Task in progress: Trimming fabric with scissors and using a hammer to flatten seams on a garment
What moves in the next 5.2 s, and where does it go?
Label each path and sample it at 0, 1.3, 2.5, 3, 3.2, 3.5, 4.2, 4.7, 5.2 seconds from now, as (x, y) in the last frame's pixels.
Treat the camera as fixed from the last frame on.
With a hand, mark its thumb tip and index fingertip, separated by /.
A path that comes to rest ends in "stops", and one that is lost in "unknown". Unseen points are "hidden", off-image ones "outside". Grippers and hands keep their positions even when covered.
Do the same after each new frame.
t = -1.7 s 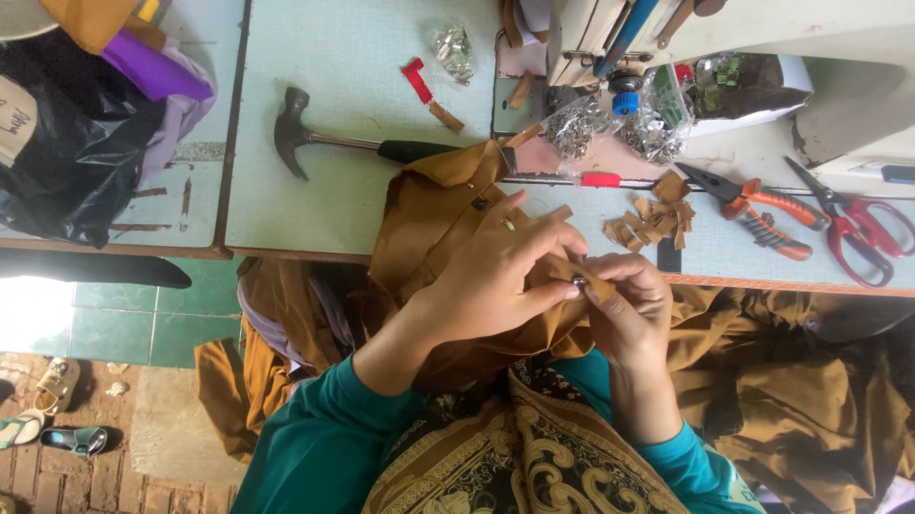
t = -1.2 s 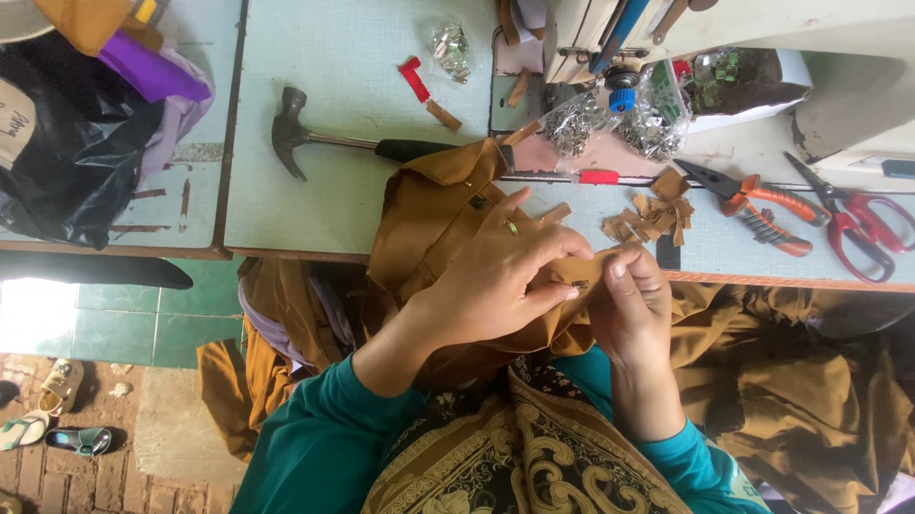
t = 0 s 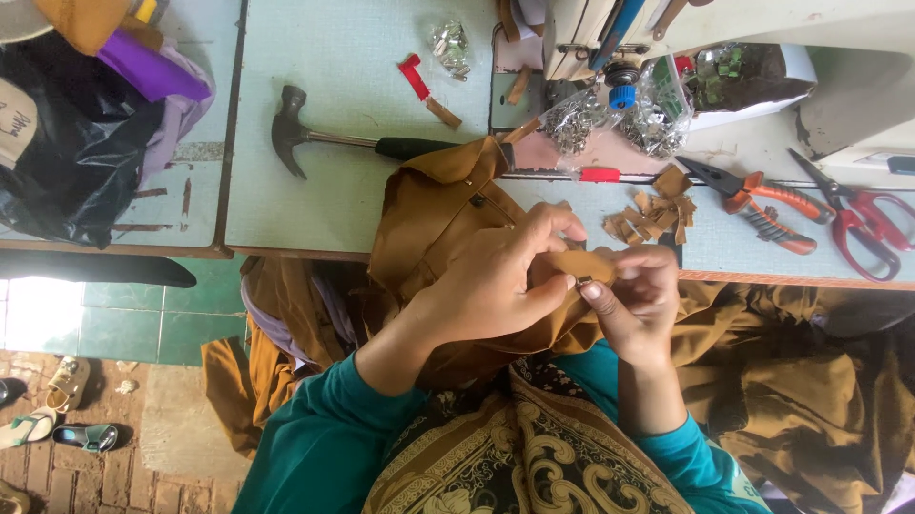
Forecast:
brown garment: (450, 243) (452, 242) (451, 239) (447, 242) (444, 242) (434, 242) (442, 242) (437, 244) (423, 240)
small metal hook fastener: (582, 281) (582, 285) (583, 274) (569, 266) (563, 259) (559, 268) hidden hidden hidden
left hand: (565, 282)/(577, 233) (566, 282)/(592, 215) (562, 273)/(581, 193) (550, 272)/(577, 196) (547, 268)/(567, 199) (546, 275)/(563, 197) (549, 259)/(560, 272) (553, 278)/(552, 282) (513, 279)/(485, 227)
right hand: (591, 285)/(622, 262) (585, 282)/(589, 279) (587, 275)/(589, 273) (578, 277)/(576, 284) (565, 268)/(563, 273) (554, 273)/(565, 275) (578, 288)/(582, 293) (563, 299)/(572, 303) (511, 276)/(517, 284)

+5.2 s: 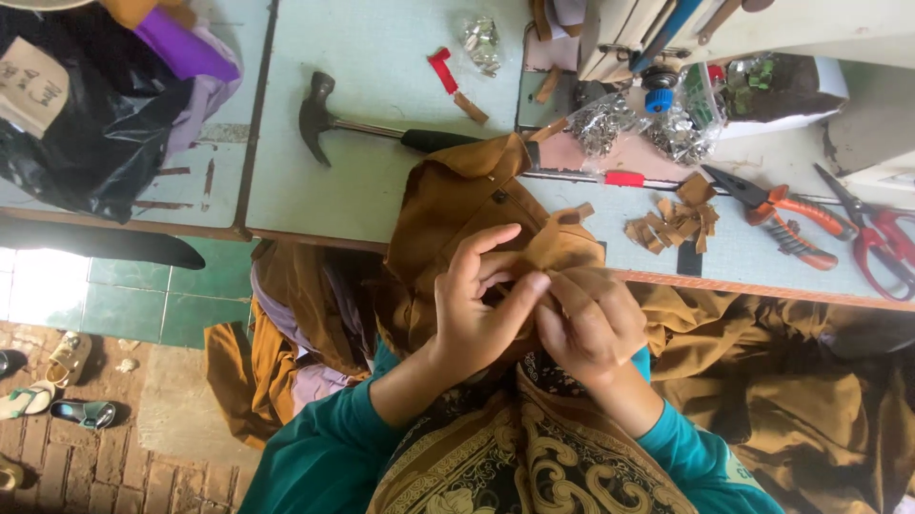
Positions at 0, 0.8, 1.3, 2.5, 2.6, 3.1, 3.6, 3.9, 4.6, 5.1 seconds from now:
brown garment: (450, 233) (475, 317) (478, 325) (495, 293) (499, 292) (497, 291) (495, 292) (496, 293) (505, 275) (494, 277)
left hand: (538, 277)/(512, 223) (541, 251)/(536, 190) (545, 272)/(530, 200) (538, 242)/(530, 225) (538, 243)/(529, 225) (537, 231)/(528, 218) (522, 233)/(517, 221) (524, 233)/(521, 221) (532, 225)/(532, 208) (534, 226)/(536, 208)
right hand: (537, 273)/(542, 282) (574, 263)/(550, 253) (558, 256)/(543, 247) (549, 230)/(557, 263) (551, 227)/(558, 260) (551, 220)/(544, 233) (539, 223)/(533, 233) (544, 221)/(537, 236) (751, 87)/(746, 80) (725, 64)/(742, 52)

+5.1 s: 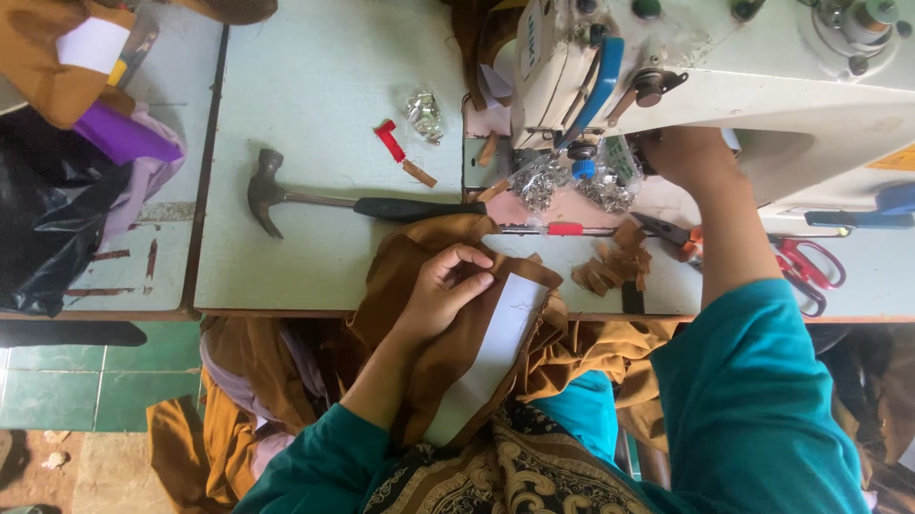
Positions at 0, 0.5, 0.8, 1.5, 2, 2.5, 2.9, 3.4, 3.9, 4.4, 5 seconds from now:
brown garment: (457, 331) (453, 352) (395, 342) (431, 344) (430, 340) (428, 335) (426, 334) (420, 328) (414, 326) (464, 354) (475, 352)
small metal backing plate: hidden hidden (530, 328) (559, 347) (543, 344) (544, 336) (543, 330) (521, 303) (515, 301) (502, 292) (519, 289)
left hand: (490, 279)/(490, 261) (484, 300)/(477, 277) (498, 326)/(495, 297) (539, 350)/(546, 322) (531, 342)/(540, 316) (539, 345)/(542, 318) (538, 340)/(536, 318) (511, 305)/(509, 264) (505, 307)/(495, 240) (497, 290)/(502, 284) (515, 297)/(518, 282)
right hand: (639, 125)/(651, 113) (568, 319)/(557, 306) (533, 328)/(539, 320) (562, 339)/(564, 356) (547, 342)/(545, 344) (547, 335)/(548, 330) (548, 331)/(550, 326) (550, 307)/(547, 290) (527, 288)/(517, 303) (573, 269)/(586, 234) (687, 269)/(718, 265)

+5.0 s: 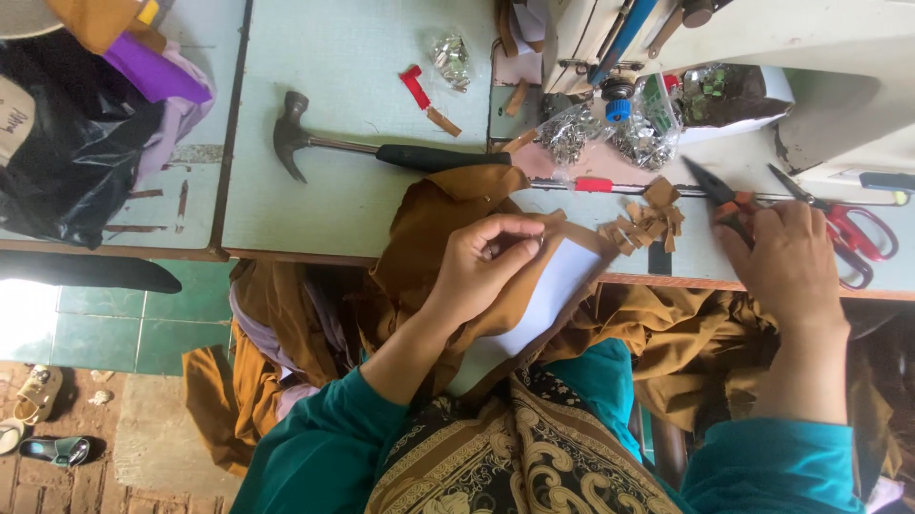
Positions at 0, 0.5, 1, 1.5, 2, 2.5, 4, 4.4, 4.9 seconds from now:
brown garment: (493, 300) (501, 293) (498, 296) (498, 300) (440, 269) stops
orange-handled pliers: (741, 211) (588, 345) (556, 318) (550, 302) (548, 287) (561, 299) (567, 308) (567, 305) (607, 315)
small metal backing plate: (542, 238) (539, 232) (537, 226) (535, 220) (522, 220) (532, 219) hidden (546, 229) (550, 229)
left hand: (537, 245)/(541, 231) (536, 235)/(534, 212) (534, 235)/(535, 211) (529, 232)/(526, 208) (517, 229)/(521, 209) (528, 228)/(529, 210) (537, 243)/(552, 227) stops
right hand: (723, 234)/(758, 231) (606, 366)/(571, 377) (577, 337)/(562, 369) (564, 318)/(547, 348) (542, 300)/(549, 333) (553, 323)/(540, 321) (548, 325)/(559, 329) (554, 343)/(562, 356) (602, 345)/(608, 345)

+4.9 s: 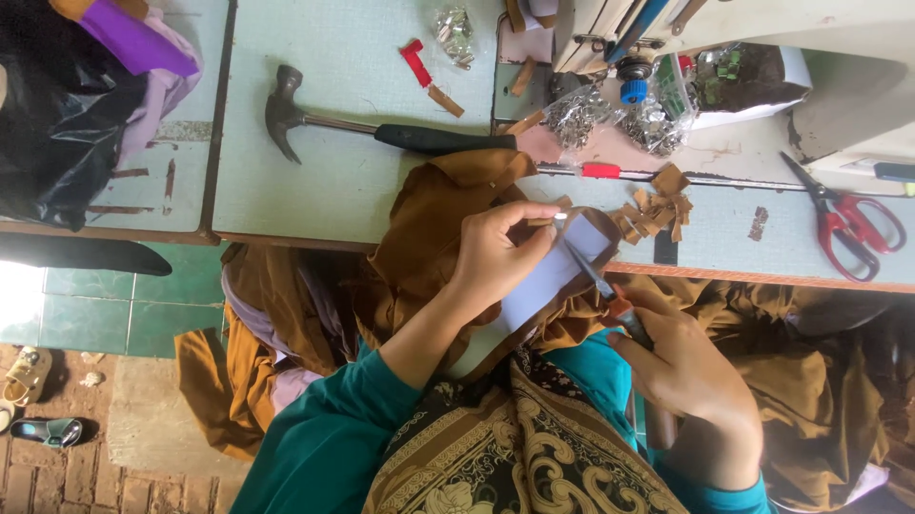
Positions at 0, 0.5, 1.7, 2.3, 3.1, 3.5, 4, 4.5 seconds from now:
brown garment: (450, 257) (437, 253) (446, 283) (459, 278) (437, 252) (424, 258) (415, 265) (428, 262)
claw hammer with black grip: (365, 128) (365, 128) (365, 128) (365, 128) (365, 128) (365, 128) (391, 122) (640, 261)
orange-handled pliers: (618, 306) (742, 209) (737, 196) stops
small metal backing plate: (560, 216) (542, 234) hidden hidden (534, 208) stops
left hand: (551, 228)/(558, 210) (541, 246)/(541, 217) (469, 234)/(478, 197) (549, 214)/(567, 174) (527, 230)/(532, 217) (527, 250)/(528, 218) (518, 260)/(525, 225) (530, 262)/(536, 225)
right hand: (611, 335)/(616, 336) (719, 227)/(750, 228) (506, 238)/(509, 203) (559, 226)/(572, 174) (553, 229)/(550, 216) (441, 156)/(439, 144) (406, 130)/(376, 108) (643, 283)/(642, 279)

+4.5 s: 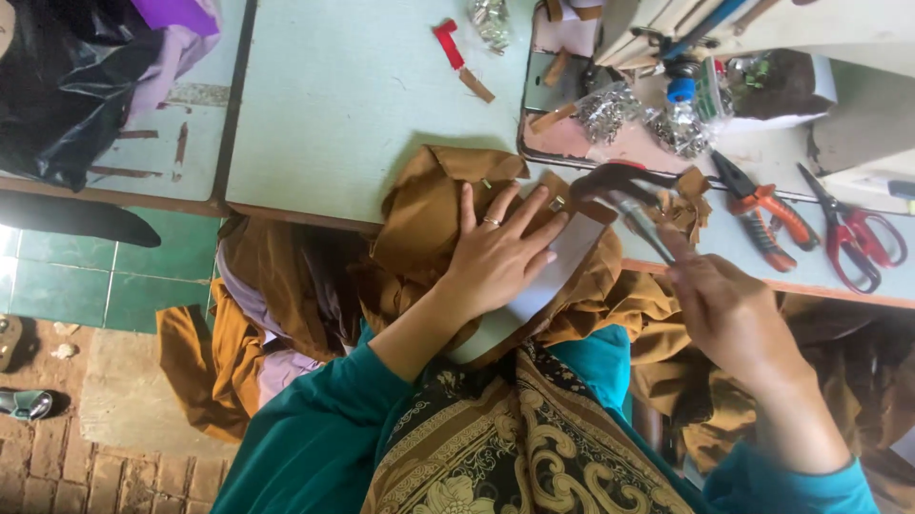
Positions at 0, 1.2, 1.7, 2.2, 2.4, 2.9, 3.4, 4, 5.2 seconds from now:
brown garment: (450, 250) (453, 252) (452, 252) (452, 253) (451, 251) (449, 249) (440, 240) (441, 243) (490, 243)
claw hammer with black grip: (672, 260) (653, 251) (654, 251) (653, 255) (652, 249) (542, 139) (437, 89) (441, 96) (441, 96)
left hand: (554, 255)/(563, 219) (557, 256)/(569, 220) (556, 257)/(569, 219) (555, 258)/(568, 220) (554, 257)/(566, 220) (554, 259)/(565, 219) (551, 260)/(564, 220) (537, 250)/(522, 196) (618, 228)/(612, 223)
right hand: (673, 282)/(671, 278) (649, 274)/(637, 228) (656, 273)/(642, 222) (653, 277)/(636, 231) (655, 272)/(638, 225) (557, 155)/(533, 118) (467, 103)/(421, 76) (566, 248)/(563, 236) (605, 253)/(602, 244)

